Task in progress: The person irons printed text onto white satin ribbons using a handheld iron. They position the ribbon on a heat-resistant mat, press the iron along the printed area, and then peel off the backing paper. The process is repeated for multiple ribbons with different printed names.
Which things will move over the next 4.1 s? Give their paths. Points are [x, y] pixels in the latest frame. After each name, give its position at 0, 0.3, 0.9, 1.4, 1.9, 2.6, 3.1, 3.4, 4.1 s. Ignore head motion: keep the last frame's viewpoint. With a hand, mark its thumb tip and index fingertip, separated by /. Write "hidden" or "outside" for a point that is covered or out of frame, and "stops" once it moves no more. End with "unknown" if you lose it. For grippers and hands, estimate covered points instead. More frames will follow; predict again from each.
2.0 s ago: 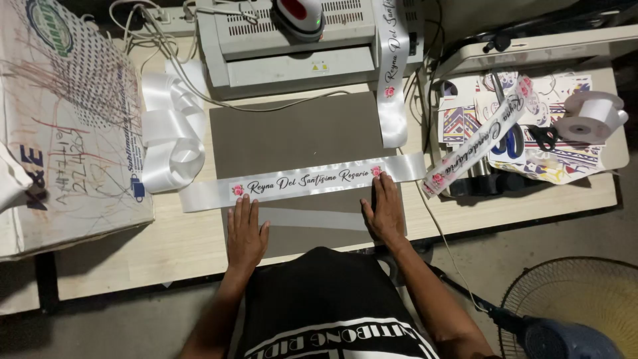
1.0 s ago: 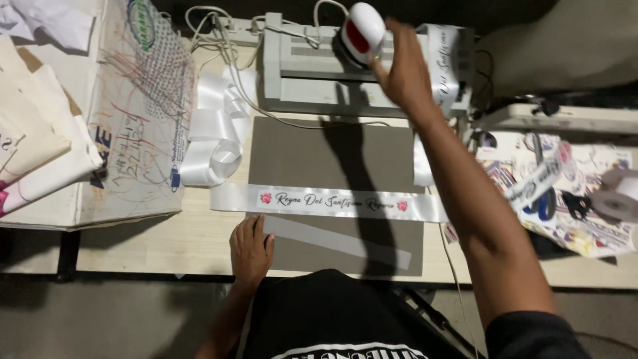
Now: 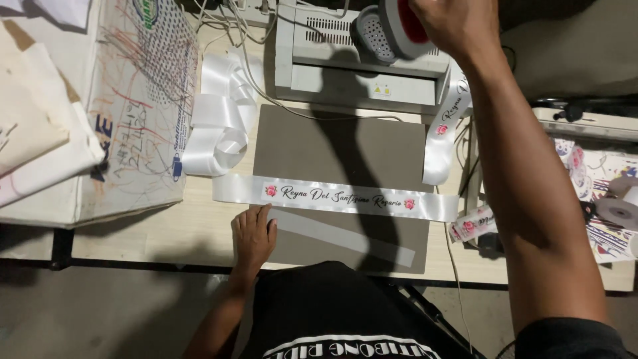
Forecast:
white and red mini iron: [387, 72] [397, 106] [345, 170] [320, 177] [304, 183] [298, 186] stops

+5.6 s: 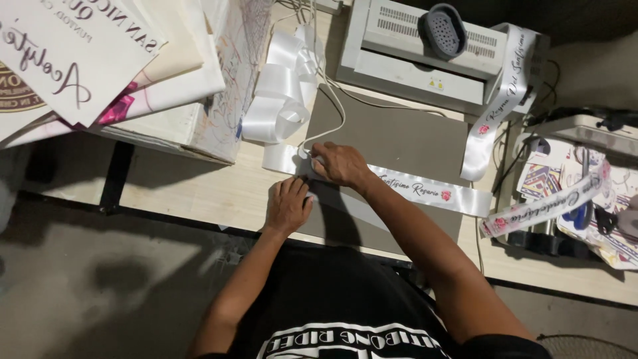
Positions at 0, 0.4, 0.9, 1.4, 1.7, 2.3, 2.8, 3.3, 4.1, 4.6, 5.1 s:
white and red mini iron: [319, 164] [321, 165] [334, 167] [351, 170] [357, 173] [382, 178] [388, 181] [395, 183] [407, 188] [417, 190] [425, 192]
right hand: [314, 164]/[316, 153] [315, 165]/[316, 155] [325, 166]/[327, 157] [341, 168]/[343, 160] [350, 170]/[351, 162] [376, 172]/[378, 165] [386, 177]/[385, 170] [393, 180]/[392, 172] [407, 186]/[405, 177] [416, 186]/[414, 178] [423, 186]/[423, 177]

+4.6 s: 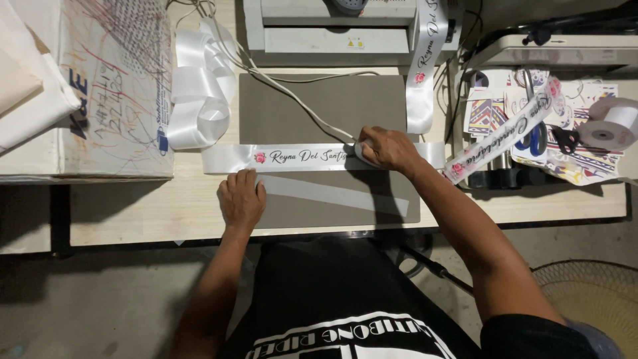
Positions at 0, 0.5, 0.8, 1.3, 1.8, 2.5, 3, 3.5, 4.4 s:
white and red mini iron: [369, 152] [377, 151] [384, 152] [395, 152] [398, 151] [395, 146] [379, 152] [372, 151] [357, 151]
left hand: [262, 184]/[253, 171] [261, 182]/[254, 175] [262, 181]/[255, 177] [262, 183]/[256, 176] [266, 180]/[260, 176] [306, 160]/[305, 153] [311, 166]/[311, 159] [308, 168]/[307, 162] [305, 174]/[304, 170]
right hand: [365, 148]/[364, 141] [372, 145]/[371, 137] [379, 146]/[380, 137] [391, 144]/[391, 137] [394, 143]/[407, 131] [388, 138]/[400, 136] [371, 147]/[381, 144] [366, 146]/[375, 142] [349, 147]/[360, 142]

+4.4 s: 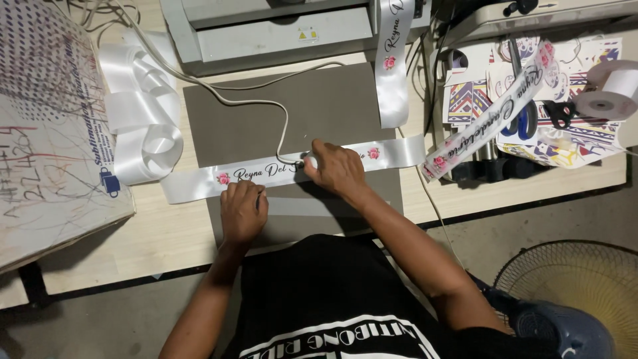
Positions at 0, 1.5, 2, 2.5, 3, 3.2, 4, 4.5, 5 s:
white and red mini iron: [315, 164] [256, 161] [289, 143] [295, 138] [256, 161] [259, 158] [228, 168] [214, 171] [212, 169]
left hand: [263, 195]/[262, 189] [250, 210]/[241, 194] [246, 211]/[238, 198] [251, 209]/[244, 196] [246, 211]/[238, 197] [245, 210]/[234, 195] [235, 207]/[226, 194] [234, 208]/[226, 199] [235, 205]/[223, 191]
right hand: [306, 160]/[317, 152] [242, 156]/[254, 145] [285, 127]/[293, 111] [306, 137]/[316, 115] [253, 169]/[253, 146] [243, 162]/[255, 149] [211, 160]/[226, 158] [199, 159]/[214, 162] [195, 159]/[212, 160]

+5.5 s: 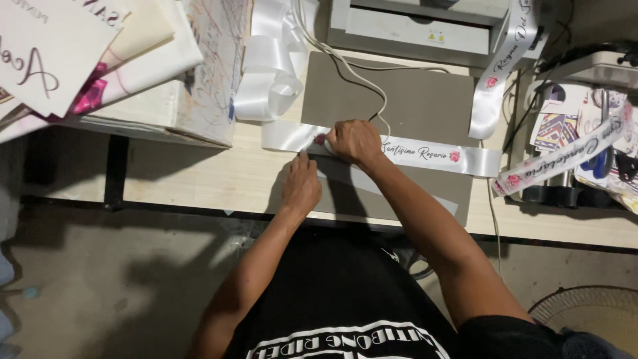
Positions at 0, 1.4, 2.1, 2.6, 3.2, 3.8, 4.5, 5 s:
white and red mini iron: [339, 143] [414, 150] [443, 155] [455, 160] [440, 156] [397, 147] [351, 142] [330, 136]
right hand: [333, 128]/[341, 137] [412, 137]/[418, 146] [442, 147]/[447, 154] [456, 155]/[465, 162] [440, 148]/[446, 156] [396, 135]/[403, 142] [346, 130]/[355, 137] [322, 123]/[331, 129]

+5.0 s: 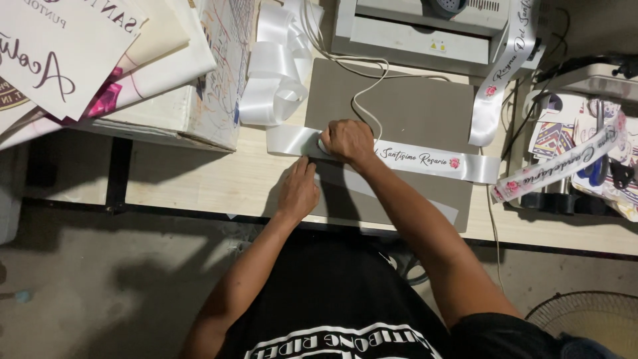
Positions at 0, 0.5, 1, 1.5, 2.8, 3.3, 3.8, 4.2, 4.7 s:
white and red mini iron: [333, 142] [327, 143] [365, 151] [398, 156] [550, 5] [501, 67] [497, 72] [498, 65] [498, 65]
gray perforated iron base: [446, 6] [446, 6] [446, 6] [446, 6] [446, 6] [440, 1] [426, 8] [423, 10] [422, 14]
left hand: [313, 185]/[312, 164] [312, 185]/[311, 166] [312, 184]/[311, 168] [312, 182]/[311, 166] [337, 133]/[333, 131] [416, 7]/outside [448, 6]/outside outside [417, 25]/[402, 14]
right hand: [325, 129]/[334, 135] [320, 129]/[327, 136] [362, 138]/[369, 146] [394, 142]/[401, 148] outside [508, 66]/[510, 67] [504, 68]/[505, 71] [505, 60]/[505, 64] [504, 60]/[505, 64]

